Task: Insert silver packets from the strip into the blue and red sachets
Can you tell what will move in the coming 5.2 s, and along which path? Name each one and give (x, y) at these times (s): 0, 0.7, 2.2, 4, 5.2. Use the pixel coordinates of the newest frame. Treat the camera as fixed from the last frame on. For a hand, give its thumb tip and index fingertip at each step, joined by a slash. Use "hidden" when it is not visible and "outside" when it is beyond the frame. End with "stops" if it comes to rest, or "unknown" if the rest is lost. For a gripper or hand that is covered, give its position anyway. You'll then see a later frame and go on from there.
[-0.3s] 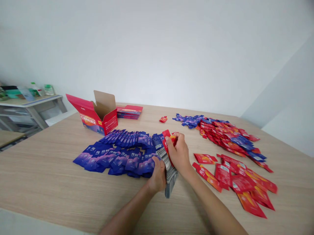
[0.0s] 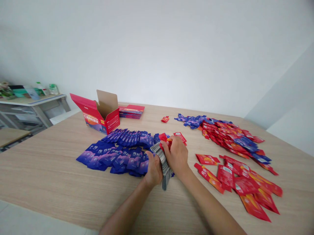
grey striped cloth: (164, 166) hidden (171, 173) (167, 171) hidden
red sachet: (166, 142) (172, 140) (175, 142) (159, 143) (170, 140)
right hand: (163, 140)/(167, 141) (171, 136)/(174, 133) (172, 136)/(177, 131) (165, 141)/(162, 142) (164, 141)/(170, 134)

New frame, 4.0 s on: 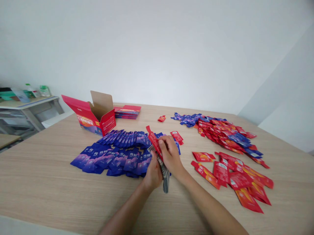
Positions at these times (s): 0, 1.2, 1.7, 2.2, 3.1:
grey striped cloth: (164, 171) hidden (184, 179) (194, 196) (194, 197)
red sachet: (155, 143) (166, 139) (186, 141) (192, 155) (200, 151)
right hand: (161, 141)/(158, 142) (160, 141)/(166, 133) (182, 134)/(186, 130) (187, 145)/(190, 144) (195, 144)/(194, 139)

